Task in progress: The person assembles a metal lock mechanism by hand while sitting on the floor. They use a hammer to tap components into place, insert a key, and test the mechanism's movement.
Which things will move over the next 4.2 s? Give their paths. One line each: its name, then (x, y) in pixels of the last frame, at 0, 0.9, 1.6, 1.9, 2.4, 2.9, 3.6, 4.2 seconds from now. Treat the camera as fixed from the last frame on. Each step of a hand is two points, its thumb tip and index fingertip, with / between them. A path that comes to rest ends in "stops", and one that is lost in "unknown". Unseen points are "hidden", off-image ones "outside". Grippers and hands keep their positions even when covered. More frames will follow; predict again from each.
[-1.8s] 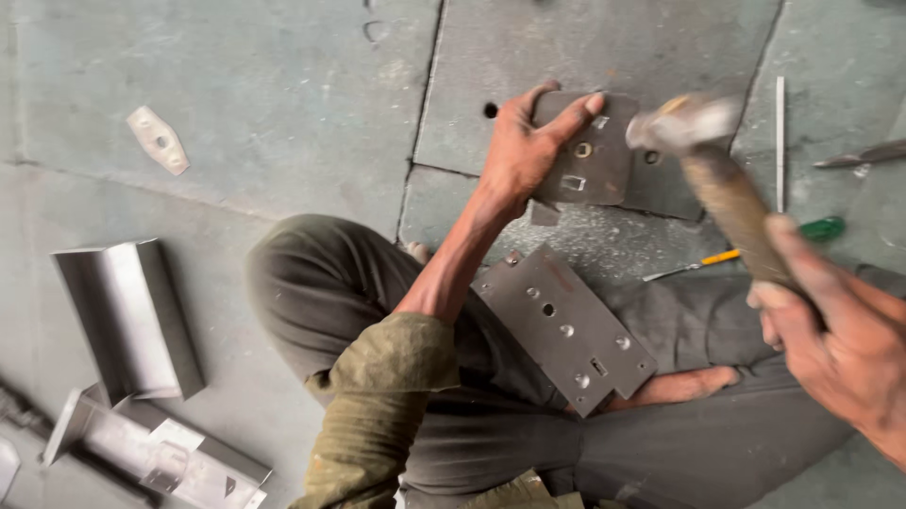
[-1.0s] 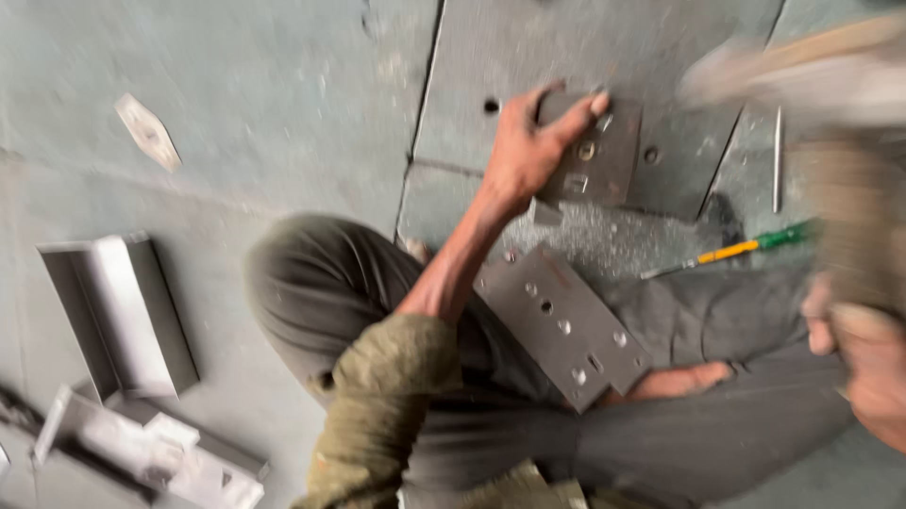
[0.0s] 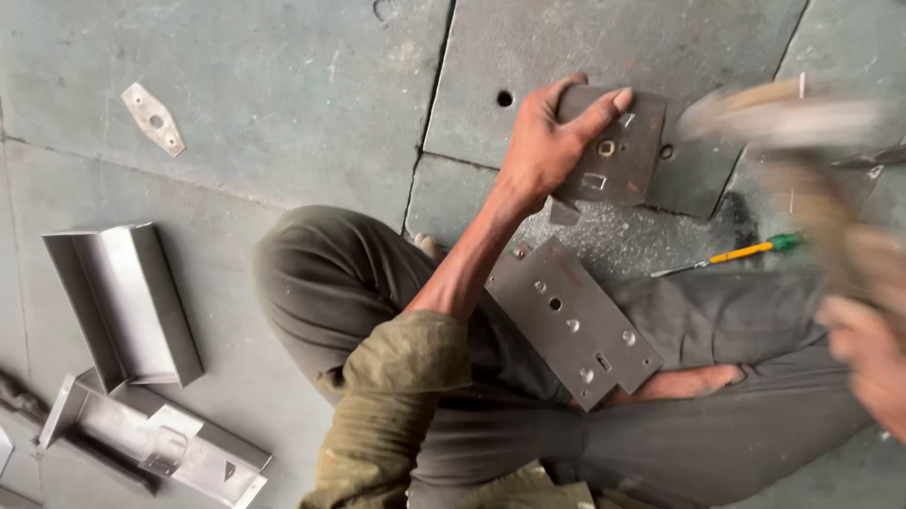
ball-peen hammer with wooden handle: (807, 198) (698, 221) (714, 227) (709, 217) (722, 228) (723, 268) (757, 299) (705, 231)
square slotted lock plate with brass hub: (609, 147) (610, 167) (595, 143) (601, 139) (594, 145) (556, 138) (537, 126) (596, 141)
left hand: (624, 95)/(603, 97) (627, 110)/(599, 93) (575, 115)/(555, 101) (588, 124)/(556, 119) (576, 119)/(555, 96) (514, 152)/(552, 108) (518, 88)/(520, 75) (625, 81)/(615, 42)
right hand: (788, 308)/(788, 248) (749, 303)/(743, 244) (746, 297)/(750, 229) (759, 295)/(766, 230) (756, 300)/(763, 233) (724, 290)/(729, 239) (791, 349)/(775, 296) (752, 306)/(757, 241)

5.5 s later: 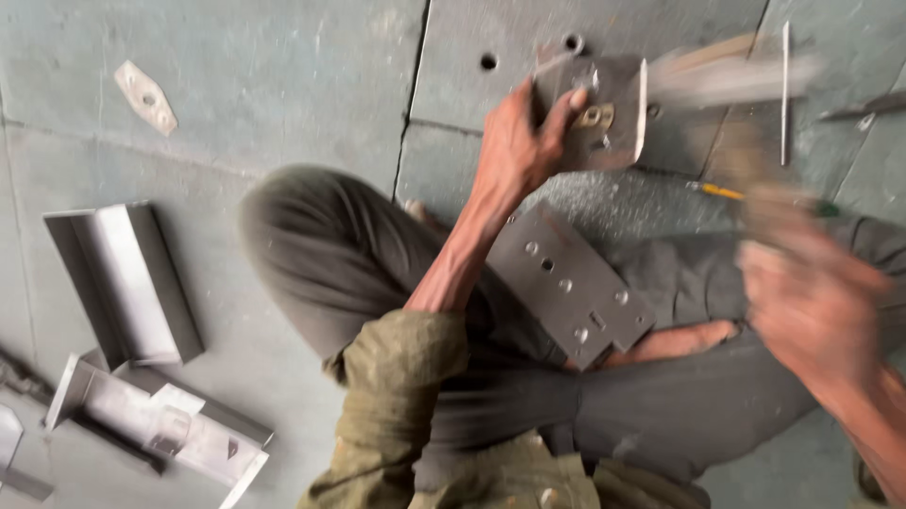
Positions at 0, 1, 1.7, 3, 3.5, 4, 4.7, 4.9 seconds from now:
ball-peen hammer with wooden handle: (750, 170) (711, 209) (709, 178) (719, 199) (727, 205) (759, 188) (689, 197) (687, 198)
square slotted lock plate with brass hub: (592, 115) (614, 147) (578, 130) (570, 99) (602, 125) (580, 118) (583, 146) (585, 149)
left hand: (578, 101)/(546, 110) (557, 137)/(580, 110) (572, 100)/(539, 122) (519, 105)/(506, 67) (587, 118)/(565, 81) (568, 109)/(554, 91) (588, 107)/(574, 72) (522, 61)/(483, 37)
right hand: (754, 245)/(768, 176) (737, 268)/(745, 199) (740, 244)/(736, 174) (745, 269)/(749, 204) (746, 266)/(752, 202) (779, 258)/(786, 195) (730, 267)/(726, 207) (726, 266)/(727, 202)

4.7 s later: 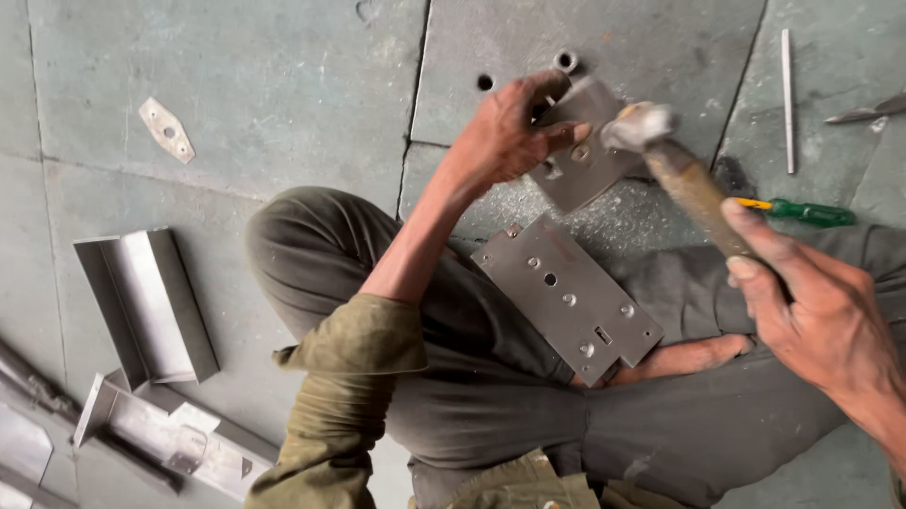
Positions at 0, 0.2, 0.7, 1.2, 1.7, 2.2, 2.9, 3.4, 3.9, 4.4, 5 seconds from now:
ball-peen hammer with wooden handle: (697, 198) (693, 200) (694, 209) (751, 180) (751, 180) (695, 68) stops
square slotted lock plate with brass hub: (582, 148) (584, 152) (575, 144) (578, 118) (582, 129) (691, 283) (485, 295) (332, 307) (383, 316) (408, 343) (401, 343)
rectangular steel lock base plate: (565, 298) (565, 298) (565, 298) (565, 298) (565, 298) (565, 298) (386, 300) (367, 298) (407, 301) (429, 336) (423, 333)
left hand: (587, 108)/(573, 72) (514, 65)/(476, 41) (561, 128)/(557, 107) (564, 107)/(567, 101) (571, 106)/(564, 95) (595, 209)/(591, 193) (344, 343)/(353, 331) (323, 318)/(328, 324) (341, 349)/(340, 297) (344, 361)/(352, 310) (362, 369)/(362, 304)
right hand: (740, 272)/(735, 209) (735, 271)/(735, 204) (730, 276)/(734, 211) (765, 255)/(772, 184) (767, 234)/(773, 169) (717, 257)/(712, 233) (527, 275)/(522, 230) (373, 286)/(359, 213) (452, 291)/(450, 254) (475, 309)/(472, 298) (475, 331)/(461, 298)

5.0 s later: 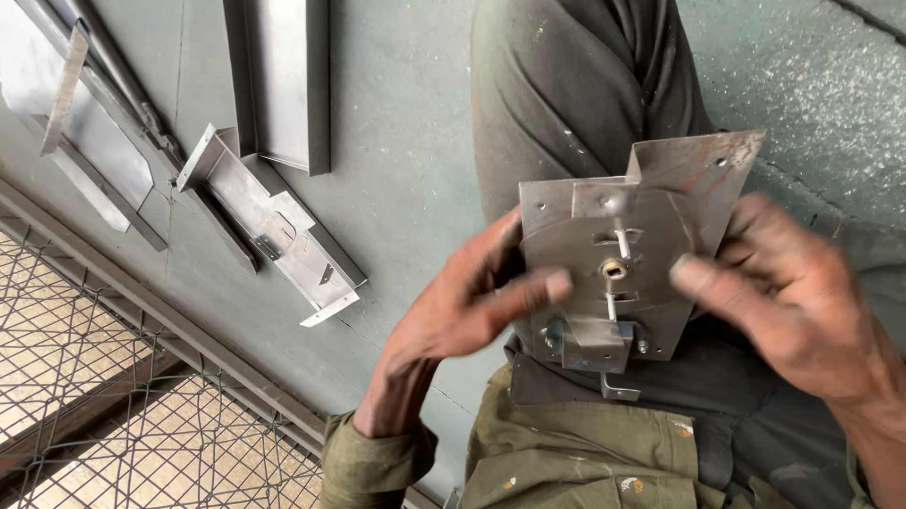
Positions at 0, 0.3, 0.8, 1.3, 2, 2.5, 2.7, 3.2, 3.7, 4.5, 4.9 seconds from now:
square slotted lock plate with brass hub: (613, 269) (618, 269) (617, 258) (618, 254) (629, 273) (628, 273) (620, 271) (590, 303) outside outside outside
rectangular steel lock base plate: (619, 262) (621, 263) (615, 261) (613, 259) (625, 266) (620, 266) (607, 266) (577, 267) (538, 259) stops
left hand: (563, 282)/(568, 201) (572, 302)/(571, 202) (544, 225)/(533, 262) (545, 237)/(558, 235) (564, 281)/(576, 221) (560, 271)/(572, 234) (552, 267)/(540, 261) (516, 273)/(480, 260) (781, 28)/outside outside outside
right hand: (692, 285)/(685, 238) (701, 260)/(702, 246) (675, 300)/(684, 242) (694, 280)/(690, 241) (704, 288)/(702, 248) (699, 299)/(698, 249) (671, 298)/(695, 229) (602, 351)/(628, 283) outside/(901, 170) outside outside

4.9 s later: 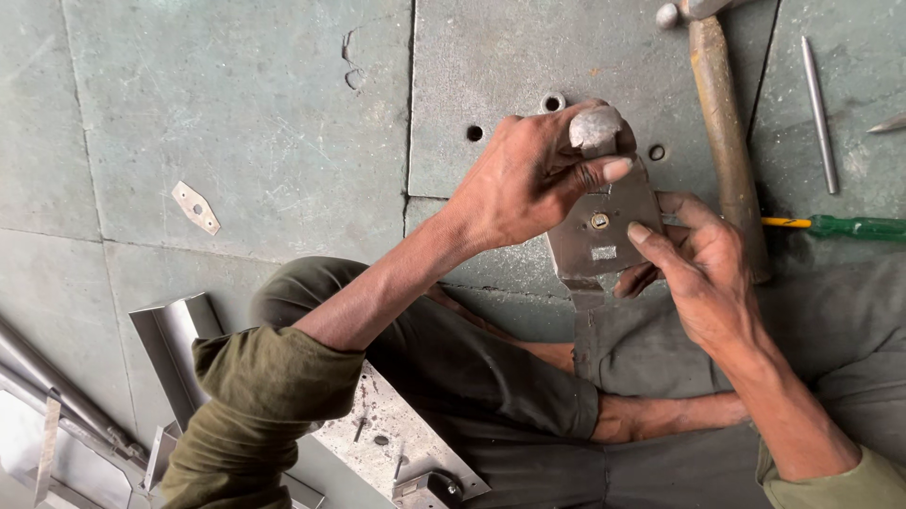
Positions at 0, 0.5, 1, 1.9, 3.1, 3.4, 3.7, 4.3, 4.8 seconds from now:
ball-peen hammer with wooden handle: (722, 120) (722, 120) (742, 100) (843, 191) outside (837, 179) (682, 181) (716, 207) (818, 226)
square slotted lock plate with brass hub: (600, 222) (603, 218) (589, 227) (589, 227) (589, 227) (589, 227) (582, 238) stops
short thick steel chisel: (597, 144) (614, 134) (616, 128) (609, 130) (629, 127) (623, 149) (588, 132) (588, 135) (602, 153)
left hand: (626, 167)/(615, 136) (631, 164)/(625, 114) (627, 161)/(626, 120) (602, 163)/(615, 122) (629, 158)/(617, 133) (630, 166)/(625, 134) (613, 137)/(600, 129) (601, 164)/(593, 118) (607, 164)/(594, 145)
right hand: (634, 230)/(626, 209) (650, 226)/(639, 206) (722, 143)/(769, 88) (842, 257)/(859, 222) (825, 278)/(845, 250) (777, 237)/(806, 217) (626, 230)/(660, 213) (662, 252)/(687, 243) (787, 293)/(813, 263)

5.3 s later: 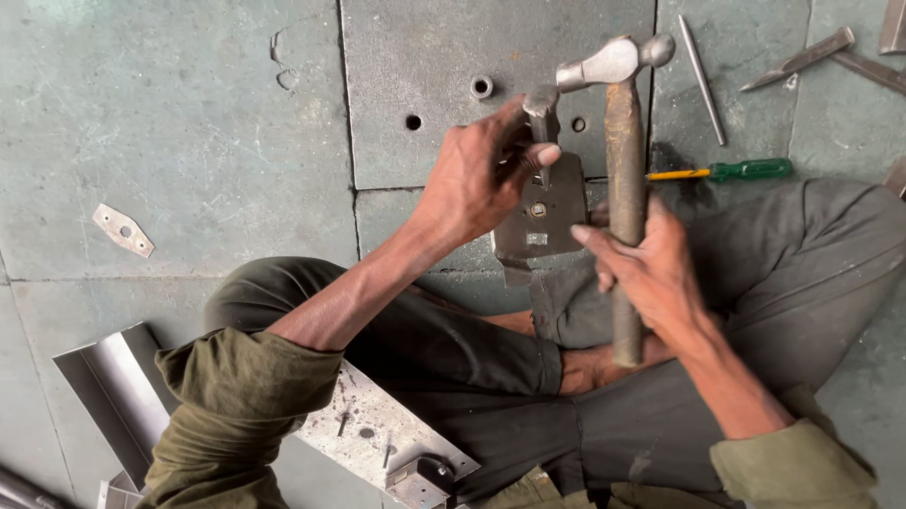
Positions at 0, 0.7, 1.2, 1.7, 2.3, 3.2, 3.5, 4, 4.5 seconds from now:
ball-peen hammer with wooden handle: (626, 177) (625, 173) (624, 170) (765, 143) (691, 152) (656, 116) (648, 130) (773, 118) (719, 93)
square slotted lock plate with brass hub: (538, 211) (542, 218) (548, 209) (646, 186) (586, 207) (564, 175) (552, 166) (541, 156) (541, 156)
short thick steel chisel: (542, 127) (569, 136) (533, 123) (528, 198) (558, 177) (480, 48) (520, 77) (517, 79) (541, 79)
small steel anvil block: hidden hidden hidden (542, 175) (549, 147) (535, 115) hidden hidden hidden
left hand: (552, 154)/(537, 121) (560, 166)/(541, 138) (540, 121)/(532, 107) (535, 206)/(535, 136) (546, 181)/(559, 150) (522, 92)/(512, 80) (527, 111)/(527, 73) (537, 102)/(527, 82) (558, 110)/(535, 78)
right hand: (584, 233)/(607, 216) (702, 240)/(718, 214) (575, 218)/(602, 207) (679, 201)/(715, 188) (625, 221)/(661, 202) (600, 194)/(630, 182) (583, 186)/(614, 176) (730, 185)/(743, 151) (731, 169)/(750, 142)

